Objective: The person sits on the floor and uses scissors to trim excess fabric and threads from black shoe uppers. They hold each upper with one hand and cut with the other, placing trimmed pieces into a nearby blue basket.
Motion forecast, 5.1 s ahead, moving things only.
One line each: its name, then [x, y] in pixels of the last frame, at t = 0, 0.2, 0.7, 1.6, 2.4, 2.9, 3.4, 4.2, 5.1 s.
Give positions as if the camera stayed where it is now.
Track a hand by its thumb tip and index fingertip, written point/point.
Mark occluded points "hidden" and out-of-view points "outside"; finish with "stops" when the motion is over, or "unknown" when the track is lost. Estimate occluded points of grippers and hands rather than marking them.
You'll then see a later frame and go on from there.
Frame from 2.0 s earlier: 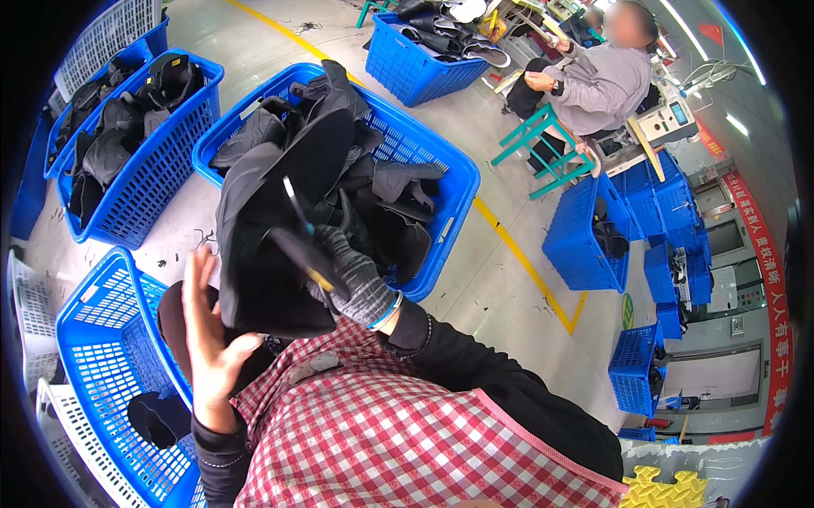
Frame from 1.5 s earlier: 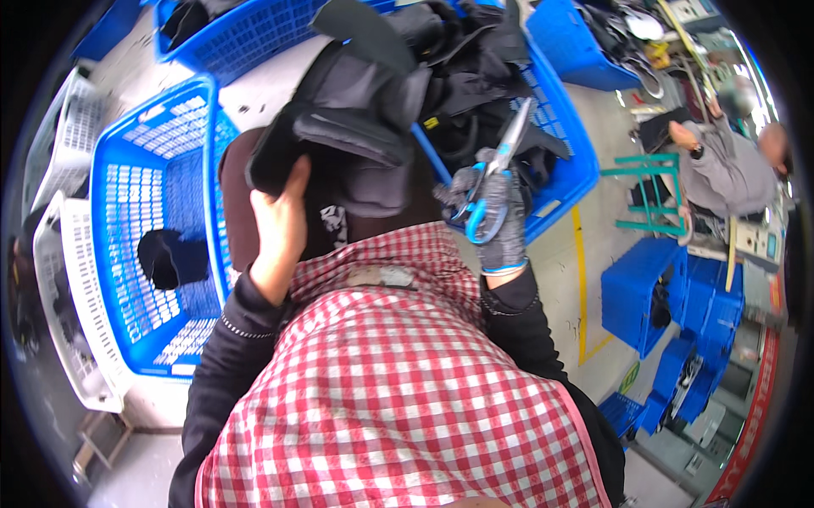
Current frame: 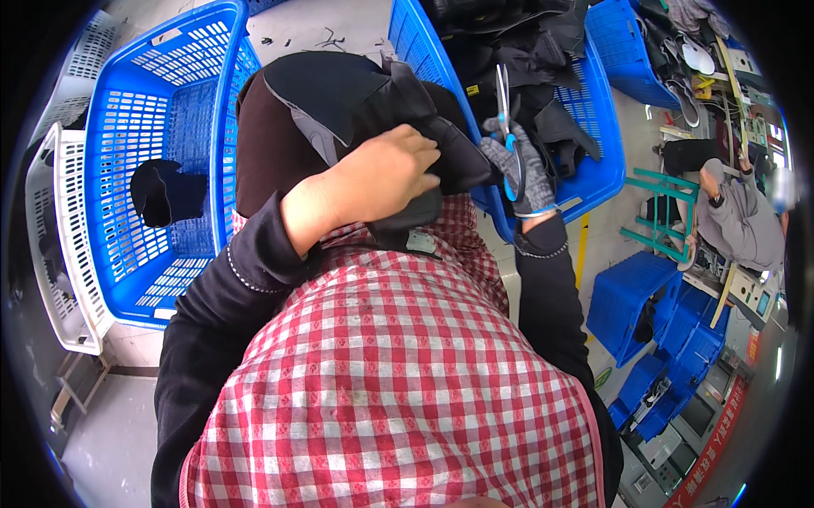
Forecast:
blue-handled scissors: [507, 135] [524, 144] [520, 159] [475, 145] stops
left hand: [428, 184]/[439, 149] [432, 156]/[449, 120] [430, 141]/[445, 121] [433, 121]/[437, 120] [438, 124]/[442, 123] [432, 123]/[436, 123] stops
right hand: [484, 145]/[487, 125] [501, 162]/[509, 140] [502, 179]/[508, 157] [450, 156]/[470, 131] [448, 158]/[468, 132] stops

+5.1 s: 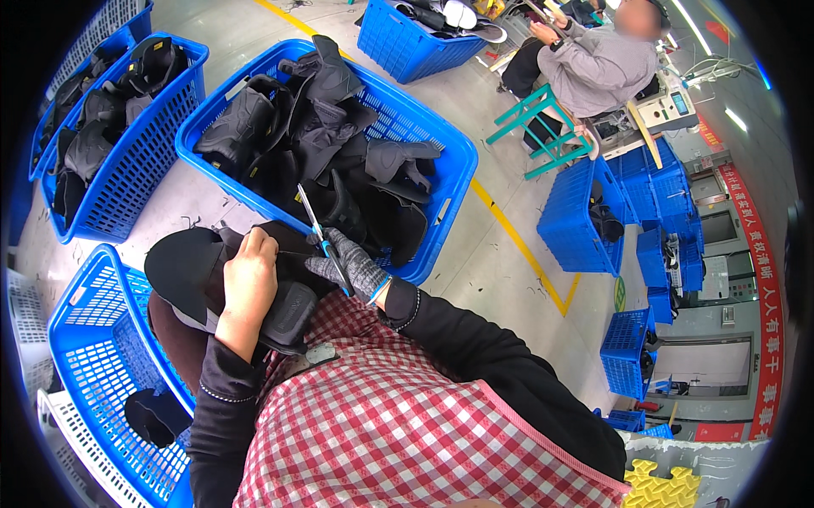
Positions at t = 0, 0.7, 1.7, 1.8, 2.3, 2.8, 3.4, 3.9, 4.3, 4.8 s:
blue-handled scissors: [322, 239] [335, 234] [326, 236] [327, 236] [337, 225] [314, 235] stops
left hand: [273, 255]/[273, 252] [309, 297]/[292, 274] [308, 292]/[291, 270] [308, 292]/[291, 271] [298, 287]/[291, 270] [265, 249]/[264, 251] [268, 253]/[268, 253] [264, 255]/[266, 251] stops
right hand: [308, 268]/[309, 243] [348, 246]/[333, 219] [356, 243]/[331, 223] [356, 243]/[333, 223] [332, 248]/[328, 239] [303, 258]/[307, 242] stops

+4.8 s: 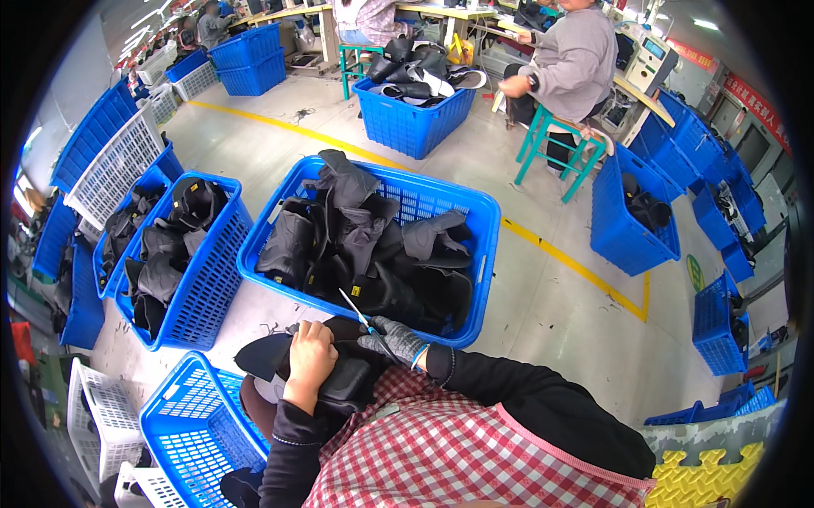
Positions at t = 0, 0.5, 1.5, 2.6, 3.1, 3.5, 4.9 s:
blue-handled scissors: [365, 321] [363, 321] [363, 323] [350, 315] [340, 290] [361, 329] [402, 299]
black shoe upper: [314, 363] [314, 362] [313, 367] [336, 376] [333, 377] [335, 368] [218, 388]
left hand: [329, 346]/[329, 342] [333, 346]/[333, 340] [329, 345]/[327, 344] [316, 348]/[312, 346] [313, 347]/[308, 351] [316, 427]/[292, 419] [230, 455]/[222, 447]
right hand: [359, 342]/[361, 329] [359, 343]/[362, 329] [360, 343]/[359, 331] [366, 301]/[346, 298] [357, 299]/[343, 290] [362, 353]/[351, 339] [389, 317]/[388, 302]

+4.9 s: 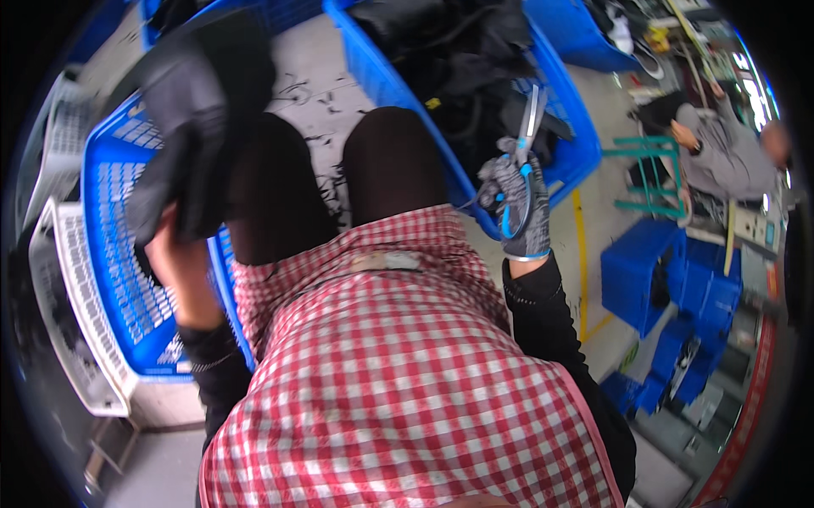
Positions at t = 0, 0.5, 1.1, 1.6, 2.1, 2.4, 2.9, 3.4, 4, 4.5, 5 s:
blue-handled scissors: [524, 155] [502, 118] [521, 81] [546, 33] [510, 93] [521, 77] [532, 83] [502, 106] [428, 152] [453, 141] [440, 149]
black shoe upper: [201, 117] [198, 147] [197, 182] stops
black shoe upper: [466, 121] [466, 121] [439, 105] [401, 86] [393, 85] [411, 95] [417, 69] [398, 103] [325, 124] [324, 151] [323, 156]
left hand: [171, 207]/[166, 193] [170, 215]/[139, 193] [221, 239]/[216, 230] [280, 119]/[255, 78] [261, 123]/[225, 94] [340, 103]/[362, 48] [382, 156]/[391, 113] [321, 160]/[344, 141] [381, 151]/[392, 134] [379, 183]/[375, 172] [376, 181]/[374, 175]
right hand: [499, 160]/[502, 144] [480, 120]/[494, 124] [517, 136]/[516, 128] [487, 114]/[484, 95] [460, 110]/[457, 90] [492, 88]/[495, 67] [480, 82]/[514, 69] [483, 119]/[477, 104] [400, 198]/[403, 155] [441, 176]/[431, 147] [454, 139]/[439, 129]

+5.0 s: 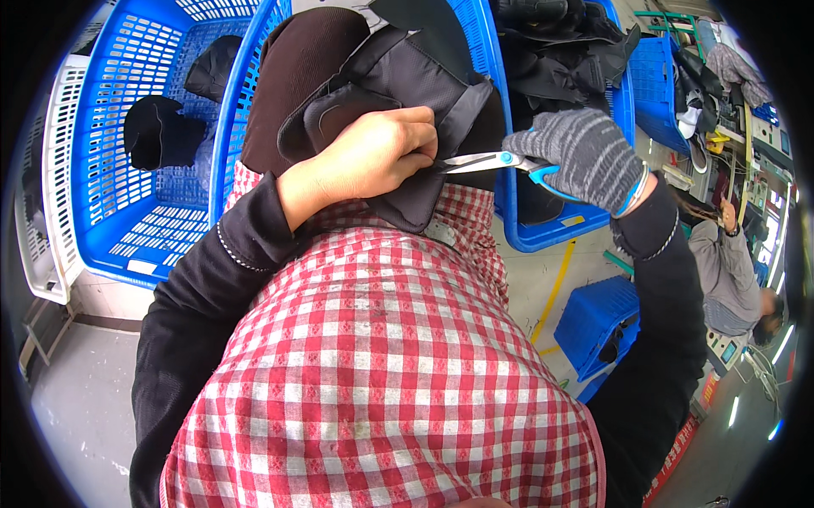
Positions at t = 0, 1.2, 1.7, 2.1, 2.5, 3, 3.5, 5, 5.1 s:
blue-handled scissors: [506, 160] [492, 156] [577, 97] [488, 84] [474, 82] [528, 115] [504, 128] [530, 131] [547, 153]
black shoe upper: [397, 114] [384, 110] [371, 92] [420, 164] [424, 161] [429, 174] [436, 172] [428, 158] [424, 158]
left hand: [423, 160]/[425, 153] [405, 145]/[396, 139] [299, 61]/[301, 42] [415, 46]/[439, 30] [404, 129]/[397, 121] [433, 121]/[451, 103] [446, 115]/[450, 108] [437, 82]/[443, 50] [432, 80]/[446, 47]
right hand: [527, 159]/[516, 139] [520, 162]/[504, 141] [555, 107]/[553, 90] [473, 112]/[455, 101] [451, 134]/[441, 112] [532, 163]/[535, 124] [555, 160]/[536, 120] [521, 155]/[527, 126] [535, 162]/[534, 140]

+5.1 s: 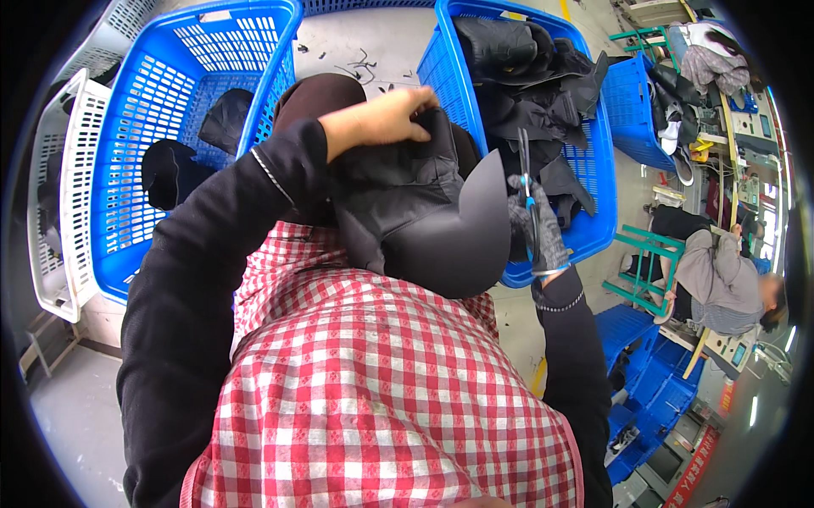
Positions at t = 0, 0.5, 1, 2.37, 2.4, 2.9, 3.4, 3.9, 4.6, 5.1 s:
blue-handled scissors: [527, 188] [492, 157] [473, 186] [440, 209] [440, 208] [443, 204] [625, 220] [477, 164] [452, 209] [455, 207]
black shoe upper: [420, 201] [363, 91] [393, 131] [390, 134] [389, 133] [391, 132] [382, 134] [398, 148] [412, 153] [417, 154]
left hand: [423, 132]/[433, 102] [387, 172]/[423, 129] [384, 172]/[354, 61] [392, 175]/[369, 66] [392, 175]/[369, 66] [392, 175]/[370, 67] [406, 49]/[397, 62] [377, 160]/[403, 97] [370, 160]/[413, 101] [374, 168]/[419, 108]
right hand: [516, 197]/[515, 178] [462, 171]/[474, 143] [445, 201]/[448, 173] [426, 231]/[428, 203] [425, 231]/[428, 202] [431, 225]/[439, 193] [586, 209]/[565, 206] [469, 174]/[453, 165] [465, 206]/[442, 211] [469, 205]/[442, 206]

